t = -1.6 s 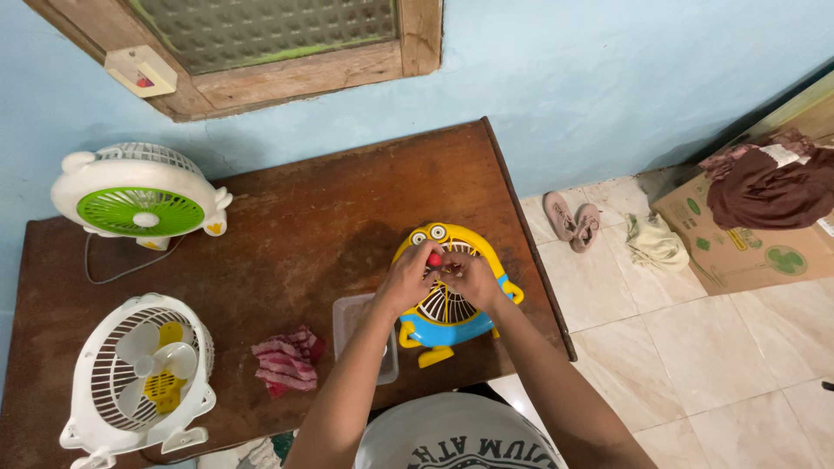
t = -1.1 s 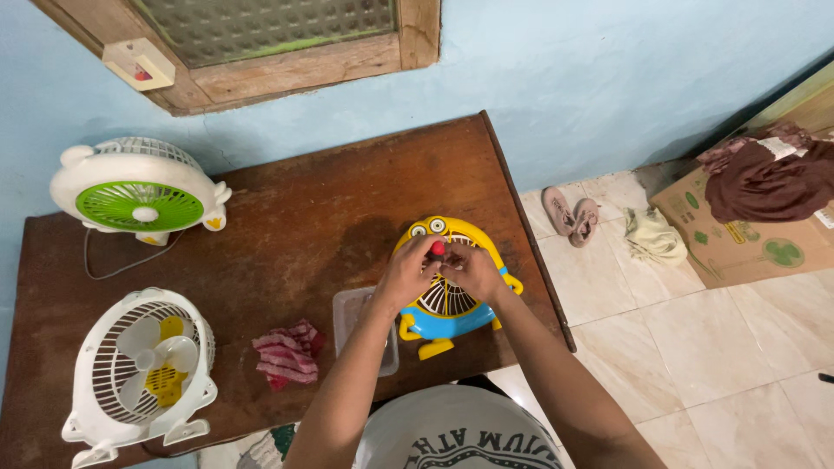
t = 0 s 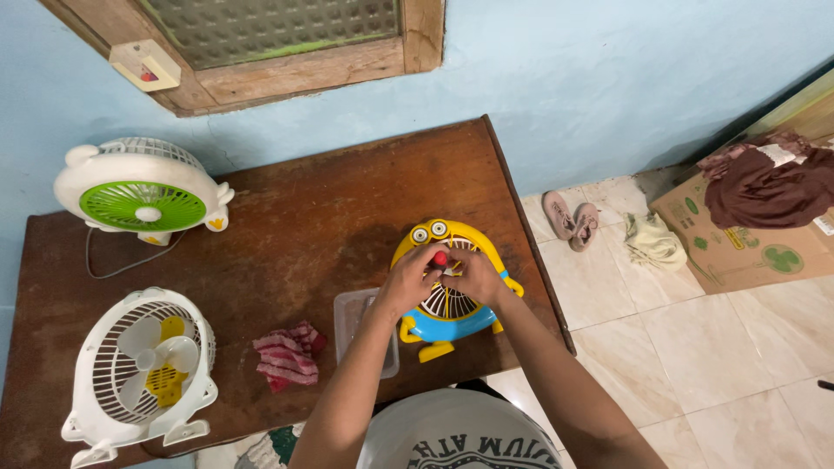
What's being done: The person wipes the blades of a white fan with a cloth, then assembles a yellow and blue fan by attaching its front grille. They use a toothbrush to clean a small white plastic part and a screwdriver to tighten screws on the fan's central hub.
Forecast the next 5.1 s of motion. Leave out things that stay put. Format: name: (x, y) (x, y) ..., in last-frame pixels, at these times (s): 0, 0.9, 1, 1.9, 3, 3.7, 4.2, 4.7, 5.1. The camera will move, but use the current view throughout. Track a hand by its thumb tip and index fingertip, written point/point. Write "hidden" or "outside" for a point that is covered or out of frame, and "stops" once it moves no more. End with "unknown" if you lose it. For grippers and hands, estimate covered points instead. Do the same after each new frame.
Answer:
left hand: (441, 272)/(444, 247) (449, 268)/(448, 251) (445, 266)/(448, 247) (449, 266)/(448, 252) (445, 264)/(443, 253) (445, 260)/(448, 251) (447, 264)/(447, 254) (458, 266)/(454, 255) (441, 262)/(443, 253)

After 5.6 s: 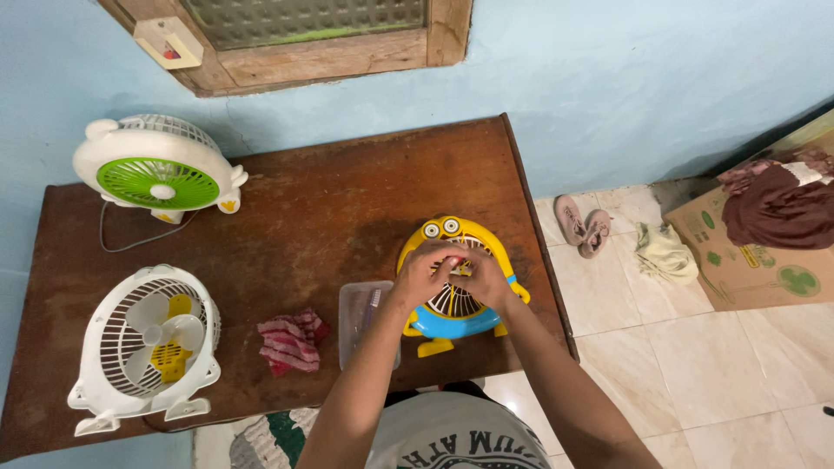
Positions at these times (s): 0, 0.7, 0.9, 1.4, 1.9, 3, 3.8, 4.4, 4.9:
left hand: (456, 259)/(463, 252) (461, 261)/(460, 250) (456, 259)/(456, 248) (463, 261)/(461, 248) (457, 254)/(458, 242) (451, 256)/(459, 246) (460, 255)/(456, 247) (464, 255)/(465, 247) (453, 254)/(443, 243)

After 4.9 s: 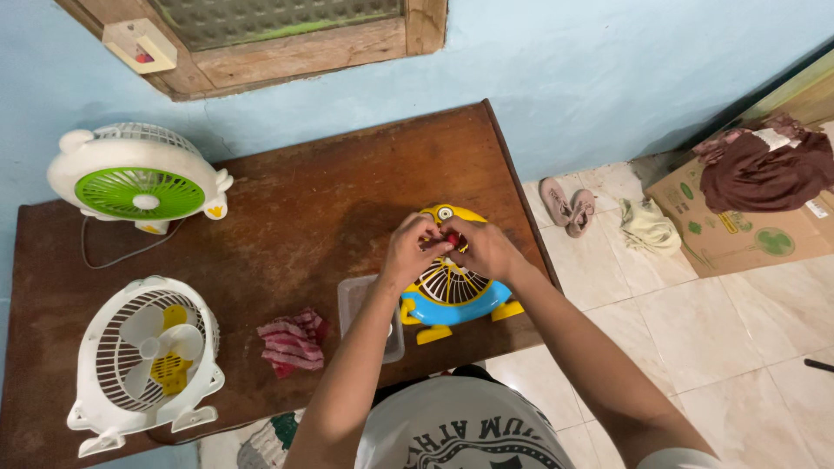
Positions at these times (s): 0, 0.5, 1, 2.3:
red-handled screwdriver: (452, 240) (443, 246) (447, 241) (472, 239)
left hand: (449, 245)/(439, 235) (429, 290)/(432, 262) (427, 283)/(432, 264) (450, 261)/(450, 254)
right hand: (451, 255)/(447, 231) (439, 256)/(439, 240) (434, 243)/(452, 236) (473, 245)/(472, 235)

